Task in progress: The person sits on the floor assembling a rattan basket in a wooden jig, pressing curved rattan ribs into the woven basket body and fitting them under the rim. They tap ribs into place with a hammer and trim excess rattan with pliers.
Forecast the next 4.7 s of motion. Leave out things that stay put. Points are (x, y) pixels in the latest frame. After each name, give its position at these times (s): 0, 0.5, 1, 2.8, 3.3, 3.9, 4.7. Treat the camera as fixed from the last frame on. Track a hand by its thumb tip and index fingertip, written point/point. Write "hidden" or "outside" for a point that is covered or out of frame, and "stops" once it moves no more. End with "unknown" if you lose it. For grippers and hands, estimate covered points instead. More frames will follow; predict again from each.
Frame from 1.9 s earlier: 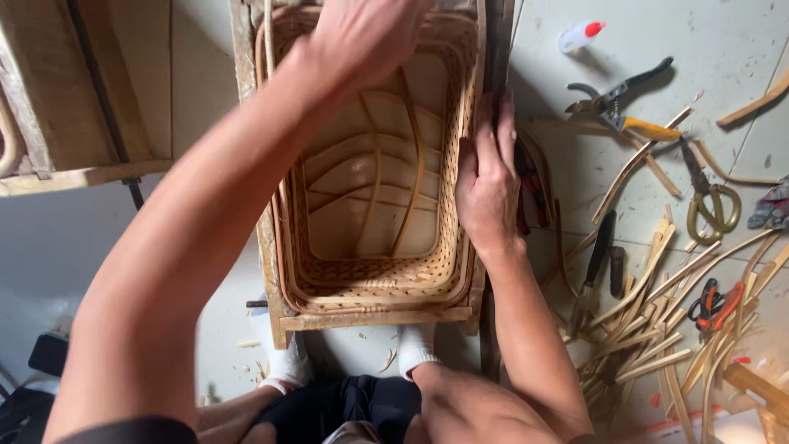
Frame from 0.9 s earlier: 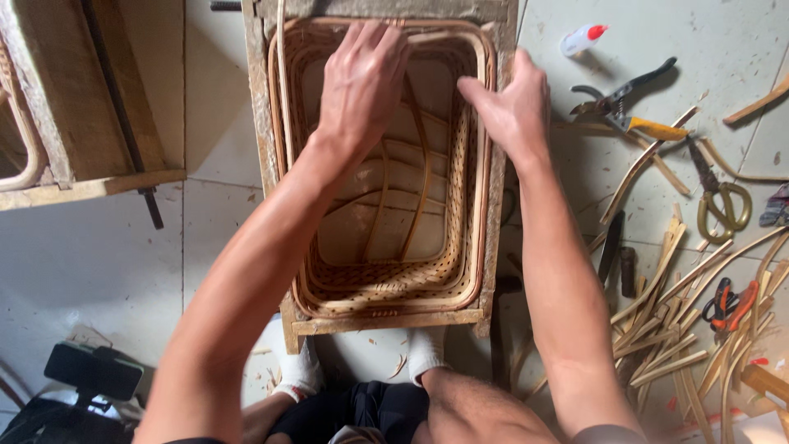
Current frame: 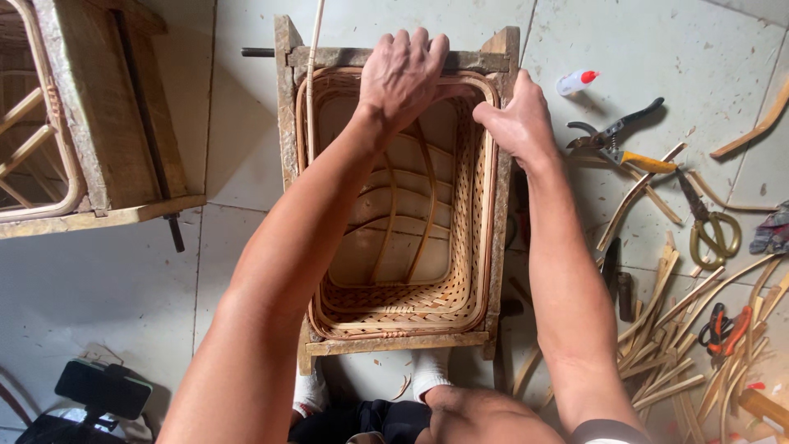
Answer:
long rattan rim strip: (397, 323) (402, 320) (419, 310) (406, 316) (412, 318) (422, 305) (412, 320)
left hand: (467, 91)/(427, 44) (467, 91)/(431, 48) (339, 110)/(317, 66) (311, 141)/(297, 79) (329, 87)/(291, 63) (326, 82)/(309, 90) (313, 101)/(286, 81)
right hand: (486, 113)/(504, 86) (488, 108)/(499, 83) (344, 318)/(342, 310) (349, 41)/(363, 36) (368, 71)/(382, 76) (353, 331)/(352, 290) (442, 73)/(441, 54)

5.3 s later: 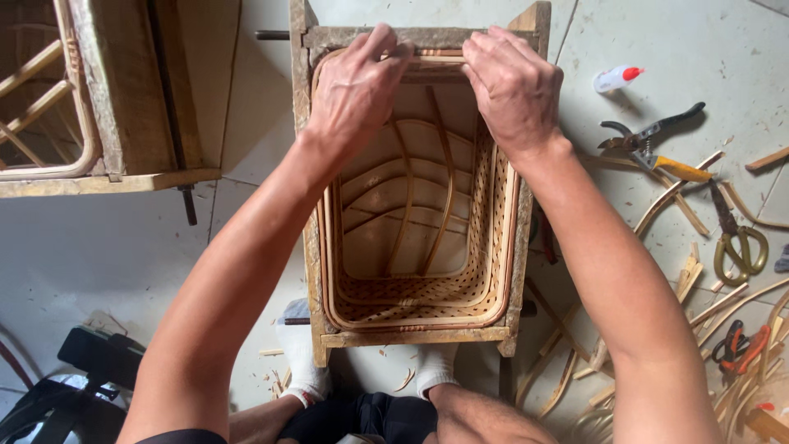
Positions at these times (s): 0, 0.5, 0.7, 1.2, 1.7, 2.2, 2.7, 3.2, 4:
pruning shears with yellow and black handles: (641, 146) (641, 146) (641, 146) (641, 146) (748, 198) (456, 166) (430, 129) (437, 126) (679, 175)
left hand: (384, 60)/(407, 38) (383, 76)/(415, 49) (382, 62)/(404, 52) (372, 63)/(396, 55) (388, 63)/(410, 52) (393, 69)/(412, 51) (397, 79)/(410, 56) (404, 77)/(414, 56) (388, 78)/(416, 51)
right hand: (470, 65)/(464, 50) (471, 78)/(477, 53) (593, 136)/(603, 116) (633, 147)/(636, 111) (721, 191)/(704, 192) (433, 197)/(437, 180) (413, 151)/(421, 128) (420, 147)/(426, 139) (608, 179)/(628, 164)

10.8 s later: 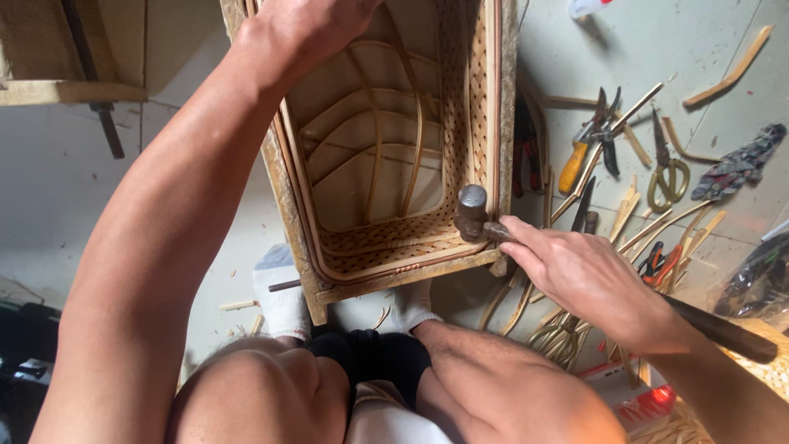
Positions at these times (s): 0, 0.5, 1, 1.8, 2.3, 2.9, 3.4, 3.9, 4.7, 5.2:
ball-peen hammer: (530, 241) (409, 247) (422, 237) outside (512, 45) stops
right hand: (509, 250)/(508, 214) (403, 254)/(395, 226) (419, 256)/(411, 225) outside (500, 35)/(507, 19) (344, 162)/(352, 151) (278, 140)/(274, 124) (277, 151)/(264, 128) (280, 146)/(259, 123) (281, 122)/(273, 110)

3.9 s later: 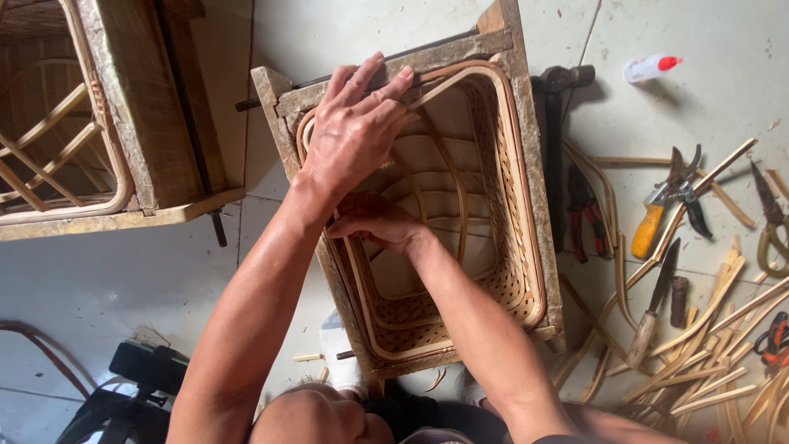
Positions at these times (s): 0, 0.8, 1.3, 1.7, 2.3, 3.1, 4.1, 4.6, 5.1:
long rattan rim strip: (446, 344) (441, 344) (444, 347) (445, 353) (454, 357) (461, 369) (463, 348) stops
left hand: (406, 112)/(402, 102) (401, 112)/(395, 103) (405, 104)/(401, 95) (402, 106)/(399, 72) (393, 108)/(405, 78) (381, 99)/(392, 78) (368, 93)/(375, 94) unknown
right hand: (336, 233)/(327, 212) (338, 229)/(322, 209) (340, 209)/(336, 196) (529, 165)/(490, 145) (515, 181)/(490, 156) (574, 148)/(558, 149) unknown

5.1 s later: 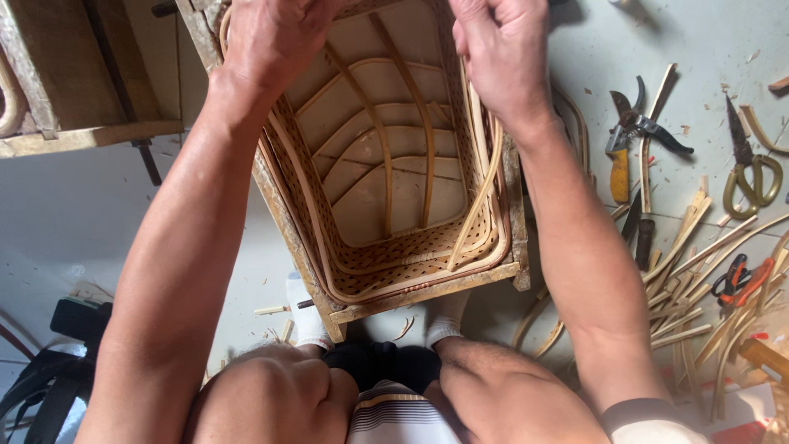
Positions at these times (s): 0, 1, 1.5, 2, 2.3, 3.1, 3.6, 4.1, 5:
woven rattan basket in wooden jig: (376, 142) (376, 142) (376, 142) (376, 142) (375, 133) (379, 136) (376, 161) (381, 163) (405, 176)
long rattan rim strip: (422, 280) (415, 274) (423, 279) (418, 280) (418, 280) (436, 274) (479, 255) (479, 247) (492, 256)
ball-peen hammer: (557, 19) (557, 19) (557, 19) (557, 19) (557, 19) (557, 19) (557, 19) (549, 20) (291, 243)
curved rattan rib: (498, 133) (478, 126) (469, 140) (464, 120) (466, 120) (440, 106) stops
left hand: outside/(318, 8) outside (324, 6)/outside (400, 69)/(387, 55) (452, 70)/(450, 72) (303, 28)/(250, 8) (253, 103)/(207, 113) (240, 121)/(204, 121) (260, 168)/(226, 158)
right hand: outside/(457, 35) (394, 18)/outside (385, 33)/outside (478, 208)/(528, 141) (482, 186)/(491, 156) (521, 263)/(539, 222) (587, 163)/(578, 135) (527, 33)/(547, 21) (337, 197)/(297, 220)

